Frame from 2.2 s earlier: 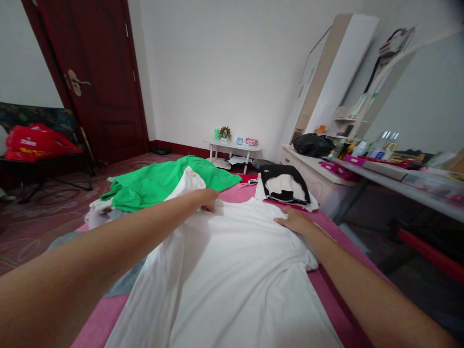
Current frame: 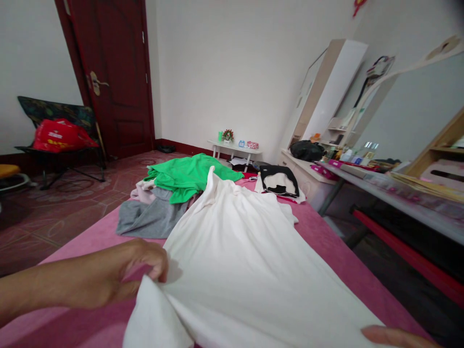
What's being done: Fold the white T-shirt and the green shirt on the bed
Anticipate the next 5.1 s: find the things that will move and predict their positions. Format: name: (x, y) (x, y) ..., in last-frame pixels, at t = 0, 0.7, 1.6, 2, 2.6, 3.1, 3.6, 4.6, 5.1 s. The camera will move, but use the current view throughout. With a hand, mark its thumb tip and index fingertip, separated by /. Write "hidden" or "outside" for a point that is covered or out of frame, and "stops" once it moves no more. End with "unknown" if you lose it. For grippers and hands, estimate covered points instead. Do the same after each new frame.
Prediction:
white T-shirt with blue lettering: hidden (243, 257) (245, 242) (242, 240) (230, 243) (232, 242) (227, 265) (248, 241) (256, 227)

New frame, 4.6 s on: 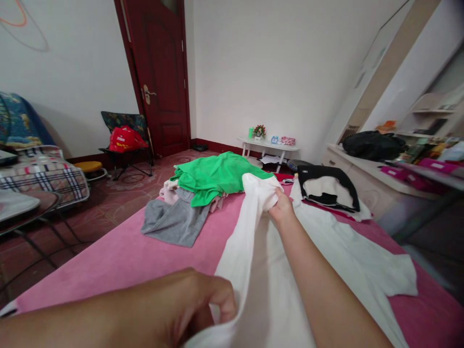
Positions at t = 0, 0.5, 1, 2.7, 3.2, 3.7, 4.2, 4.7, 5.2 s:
white T-shirt with blue lettering: (279, 276) (291, 251) (282, 264) (295, 253) (304, 242) (285, 274) (282, 305) (280, 296) (272, 266)
left hand: outside (274, 260)/(273, 268) (265, 220)/(265, 210) unknown
right hand: (274, 187)/(269, 183) (277, 203)/(278, 196) (291, 212)/(294, 206) (389, 265)/(403, 254) (394, 255)/(385, 245) (322, 217)/(325, 202) outside/(382, 347) unknown

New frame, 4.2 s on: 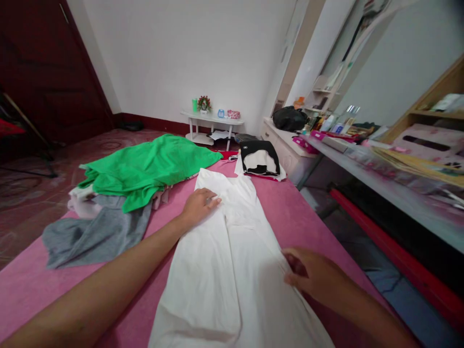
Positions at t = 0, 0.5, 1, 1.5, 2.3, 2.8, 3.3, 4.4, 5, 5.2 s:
white T-shirt with blue lettering: (228, 261) (229, 254) (219, 238) (224, 227) (223, 237) (224, 232) (217, 238) (220, 238) (218, 242) (218, 245)
left hand: (221, 200)/(217, 197) (230, 179)/(226, 180) (208, 180)/(208, 175) (203, 188)/(211, 185) (211, 190)/(215, 186) (206, 185)/(208, 176) (190, 303)/(187, 284) (202, 299)/(217, 286) (197, 332)/outside (169, 272)/(191, 275)

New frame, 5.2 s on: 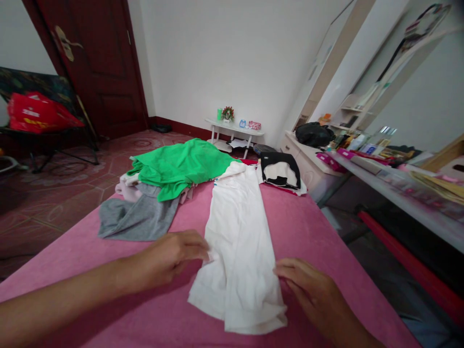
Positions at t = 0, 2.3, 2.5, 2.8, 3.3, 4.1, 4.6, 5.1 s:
white T-shirt with blue lettering: (239, 246) (236, 230) (244, 222) (238, 204) (236, 229) (235, 235) (235, 232) (233, 231)
left hand: (196, 261)/(214, 268) (202, 262)/(207, 267) (215, 210)/(211, 216) (219, 214)/(217, 202) (208, 242)/(213, 231) (256, 195)/(254, 194) (249, 186)/(245, 190) (221, 178)/(221, 176)

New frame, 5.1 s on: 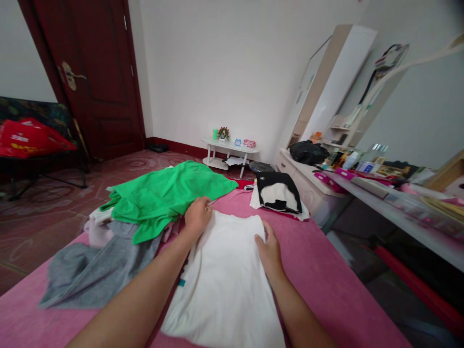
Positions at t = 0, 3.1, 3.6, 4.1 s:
white T-shirt with blue lettering: (226, 276) (245, 219) (245, 225) (252, 214)
left hand: (212, 206)/(212, 204) (254, 231)/(246, 224) (221, 214)/(213, 217) (264, 270)/(269, 251)
right hand: (257, 235)/(260, 220) (262, 220)/(258, 217) (273, 231)/(274, 222) unknown

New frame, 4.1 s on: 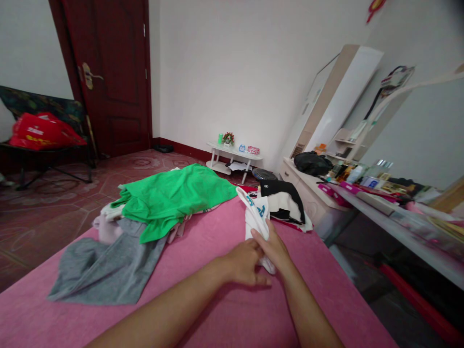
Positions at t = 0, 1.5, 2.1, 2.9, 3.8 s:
white T-shirt with blue lettering: (257, 222) hidden (277, 196) stops
left hand: (268, 280)/(273, 261) (239, 238)/(246, 233) (239, 240)/(247, 239) (239, 244)/(248, 243) (245, 244)/(247, 243)

